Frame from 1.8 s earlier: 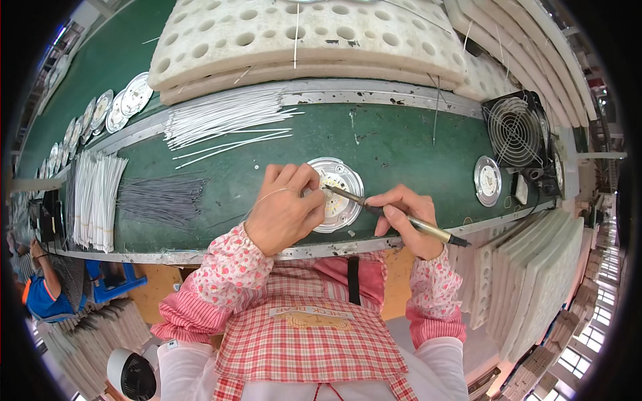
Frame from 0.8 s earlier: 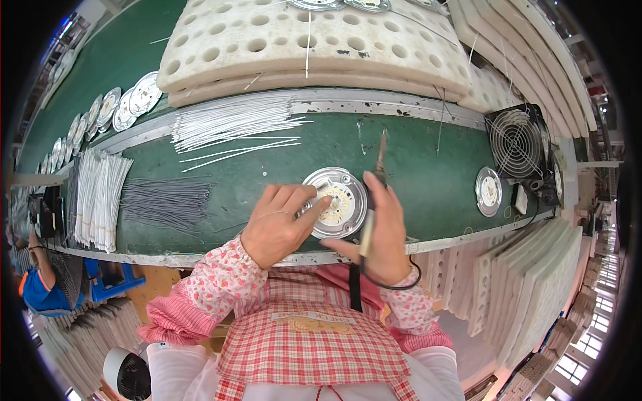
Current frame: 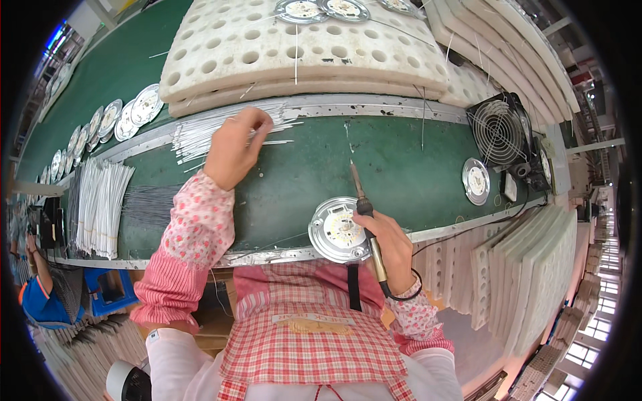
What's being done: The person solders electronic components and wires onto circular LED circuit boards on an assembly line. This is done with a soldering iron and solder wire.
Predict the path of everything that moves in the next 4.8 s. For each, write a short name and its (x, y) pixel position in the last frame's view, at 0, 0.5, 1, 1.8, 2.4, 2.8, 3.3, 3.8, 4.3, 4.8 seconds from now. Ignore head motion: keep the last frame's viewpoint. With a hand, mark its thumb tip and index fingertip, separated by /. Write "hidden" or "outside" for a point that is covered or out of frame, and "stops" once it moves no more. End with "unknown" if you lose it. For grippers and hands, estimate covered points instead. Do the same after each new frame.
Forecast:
soldering iron: (367, 223) (377, 192) (360, 201) (359, 189) (361, 193) (387, 239) (385, 236) (392, 232) (377, 188) (411, 18)
thin solder wire: (231, 119) (283, 188) (281, 191) (262, 177) (261, 193) (266, 201) (276, 200) (272, 210) hidden hidden
round LED board: (342, 231) (347, 196) (343, 211) (324, 200) (329, 203) (331, 204) (330, 202) (330, 203) (350, 195) (362, 23)
white lead wire: (241, 148) (259, 208) (253, 216) (242, 214) (229, 220) (240, 216) (241, 221) (241, 220) (272, 218) (281, 145)
gray lead wire: (281, 240) (272, 159) hidden hidden hidden (393, 183) (390, 186) (392, 186) hidden hidden
left hand: (269, 132)/(268, 128) (330, 201)/(332, 193) (322, 211)/(328, 202) (318, 192)/(301, 178) (305, 216)/(299, 209) (307, 215)/(302, 214) (314, 214)/(310, 212) (303, 215)/(329, 194) (189, 111)/(193, 113) (150, 103)/(118, 111)
right hand: (363, 244)/(360, 217) (357, 203)/(368, 184) (316, 250)/(344, 190) (326, 222)/(351, 172) (353, 214)/(349, 202) (373, 234)/(373, 222) (374, 231)/(369, 223) (384, 228)/(378, 222) (346, 232)/(372, 169) (387, 34)/outside

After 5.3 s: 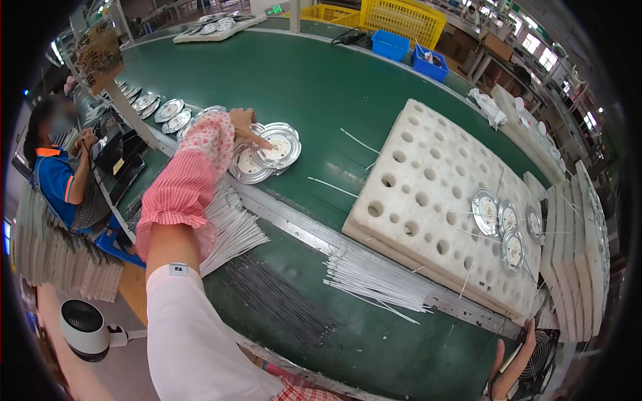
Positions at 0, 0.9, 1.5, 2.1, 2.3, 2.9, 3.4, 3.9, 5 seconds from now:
soldering iron: (516, 353) outside (467, 384) (471, 388) (482, 391) (487, 398) (476, 372) (480, 376) (450, 384)
stack of round LED boards: (265, 151) (263, 144) (473, 351) (470, 371) (470, 374) (480, 379) stops
round LED board: hidden hidden hidden hidden hidden hidden hidden (426, 343) (424, 371)
round LED board: hidden hidden hidden hidden hidden hidden hidden (442, 341) (471, 349)
left hand: (267, 153)/(253, 119) (253, 136)/(254, 131) (471, 359)/(462, 341) (279, 153)/(231, 123) (252, 138)/(208, 117) (220, 126)/(200, 109) (195, 92)/(201, 76) (424, 373)/(449, 356) (314, 308)/(315, 306)
right hand: (507, 346)/(534, 320) outside (432, 383)/(483, 373) (463, 377)/(492, 368) (472, 377)/(502, 373) (482, 386)/(510, 380) (449, 372)/(488, 360) (457, 379)/(490, 366) (421, 388)/(445, 378)

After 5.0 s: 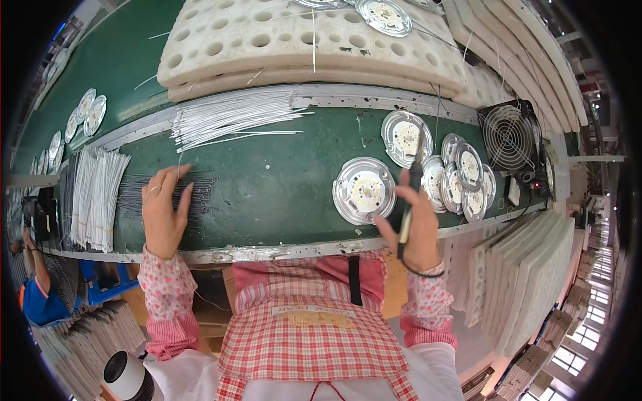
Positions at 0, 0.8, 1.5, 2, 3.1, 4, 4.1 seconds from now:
soldering iron: (411, 195) (347, 185) (370, 186) (366, 195) (385, 239) stops
thin solder wire: (155, 188) (170, 179) (260, 182) (257, 206) (248, 201) (261, 197) (262, 197)
round LED board: (364, 190) (327, 194) (348, 199) (333, 206) (323, 202) stops
gray lead wire: hidden (208, 175) (303, 196) (304, 214) (225, 214) stops
left hand: (185, 183)/(185, 180) (229, 171)/(231, 166) (325, 203)/(330, 193) (314, 213)/(324, 203) (303, 215)/(297, 218) (312, 213)/(308, 214) (313, 213)/(309, 214)
right hand: (379, 216)/(398, 189) (319, 225)/(330, 175) (368, 230)/(354, 166) (313, 252)/(349, 182) (368, 230)/(366, 219) (368, 232)/(364, 223) (368, 233)/(364, 223)

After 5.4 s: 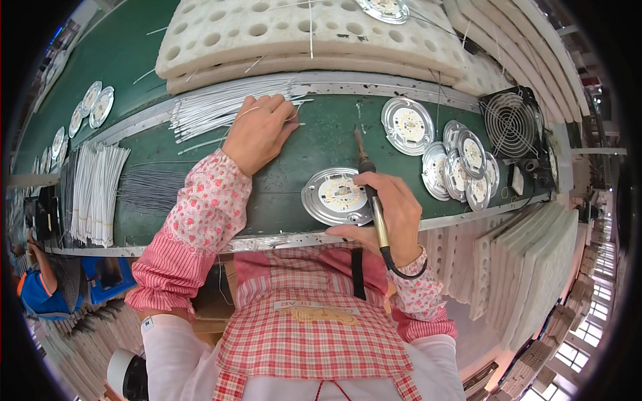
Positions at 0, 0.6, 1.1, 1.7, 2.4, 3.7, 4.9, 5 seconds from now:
soldering iron: (372, 195) (387, 191) (379, 186) (355, 154) (360, 181) (379, 225) (401, 158) (387, 169)
thin solder wire: (249, 110) (279, 172) (285, 209) (264, 159) (264, 172) (269, 177) hidden hidden
round LED board: (338, 196) (355, 164) (354, 173) (332, 174) (326, 183) (328, 183) outside outside
round LED board: (407, 125) (407, 125) (407, 125) (407, 125) (407, 125) (407, 125) (405, 127) (391, 136)
white lead wire: (221, 139) (259, 177) (250, 193) (238, 193) (238, 185) (240, 188) hidden hidden
gray lead wire: (276, 191) (311, 137) (283, 120) (295, 106) hidden (374, 149) hidden hidden
left hand: (283, 126)/(288, 117) (330, 179)/(331, 172) (336, 193)/(344, 183) (317, 182)/(317, 173) (318, 172)/(303, 158) (309, 191)/(315, 179) outside (275, 28)/(267, 16)
right hand: (329, 225)/(362, 180) (356, 181)/(367, 161) (355, 191)/(369, 167) (323, 223)/(345, 132) (329, 206)/(357, 158) (374, 217)/(362, 206) (365, 174)/(399, 135) (358, 189)/(388, 148)

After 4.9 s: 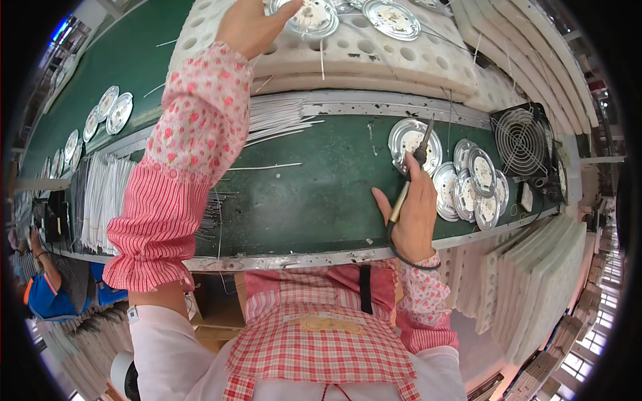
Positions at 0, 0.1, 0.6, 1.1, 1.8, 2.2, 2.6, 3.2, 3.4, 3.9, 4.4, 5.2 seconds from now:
soldering iron: (409, 178) (396, 190) (402, 188) (414, 202) (400, 214) (374, 185) (368, 188) (397, 244) (398, 246) (402, 237) (405, 223) (369, 236)
thin solder wire: hidden hidden (186, 159) (230, 163) (299, 215) (283, 186) (270, 194) (281, 191) (289, 193) (290, 197) (289, 218) (257, 117)
round LED board: (414, 147) (400, 156) (372, 184) (375, 178) (368, 197) (352, 209) (340, 199) (343, 206) (344, 206) (342, 207) (344, 204) (346, 236)
gray lead wire: hidden hidden (192, 194) (261, 175) (264, 197) (321, 201) (253, 215) (246, 208) (245, 208) (249, 208) (253, 205) (291, 229)
left hand: (295, 16)/(280, 6) (284, 47)/(276, 35) (228, 172)/(232, 156) (287, 173)/(285, 167) (350, 209)/(358, 203) (335, 211)/(339, 199) (344, 201)/(322, 191) (322, 201)/(320, 196) (327, 207)/(326, 200) (330, 205)/(330, 198) (326, 214)/(337, 197) (301, 130)/(300, 120)
right hand: (374, 194)/(408, 156) (368, 209)/(397, 169) (370, 220)/(397, 167) (390, 195)/(403, 177) (366, 212)/(388, 186) (341, 250)/(368, 166) (322, 226)/(366, 163) (381, 233)/(386, 212) (387, 241)/(380, 230) (391, 235)/(381, 225) (398, 217)/(386, 213) (346, 266)/(362, 229)

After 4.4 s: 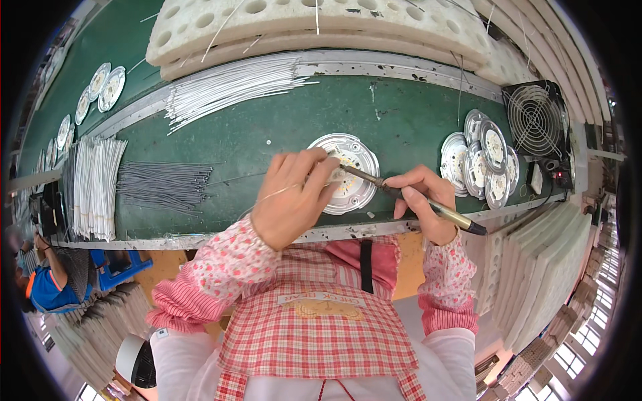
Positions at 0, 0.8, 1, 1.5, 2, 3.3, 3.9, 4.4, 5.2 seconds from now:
soldering iron: (411, 196) (371, 210) (389, 219) (410, 183) (401, 193) (378, 167) (396, 226) (396, 229) (373, 181)
thin solder wire: (281, 190) (243, 82) (237, 66) (286, 137) (287, 158) (272, 162) (286, 165) (290, 166) (265, 180)
round LED board: (342, 173) (346, 209) (349, 213) (365, 153) (365, 160) (336, 175) (337, 177) (337, 176) (342, 177)
white lead wire: hidden (222, 103) (206, 121) (255, 166) (345, 168) (240, 189) stops
gray lead wire: (241, 177) (283, 202) (277, 176) (264, 128) (271, 131) (425, 172) (409, 172) (408, 173) hidden
left hand: (322, 184)/(335, 166) (293, 92)/(292, 81) (285, 83)/(284, 75) (346, 159)/(357, 146) (343, 169)/(351, 160) (330, 172)/(316, 157) (324, 174)/(325, 163) (325, 172)/(326, 162) (307, 181)/(326, 159)
right hand: (404, 190)/(389, 185) (345, 243)/(362, 202) (372, 237)/(378, 209) (383, 169)/(390, 153) (371, 184)/(387, 162) (341, 193)/(374, 144) (385, 216)/(378, 206) (384, 214)/(375, 205) (330, 215)/(370, 153)

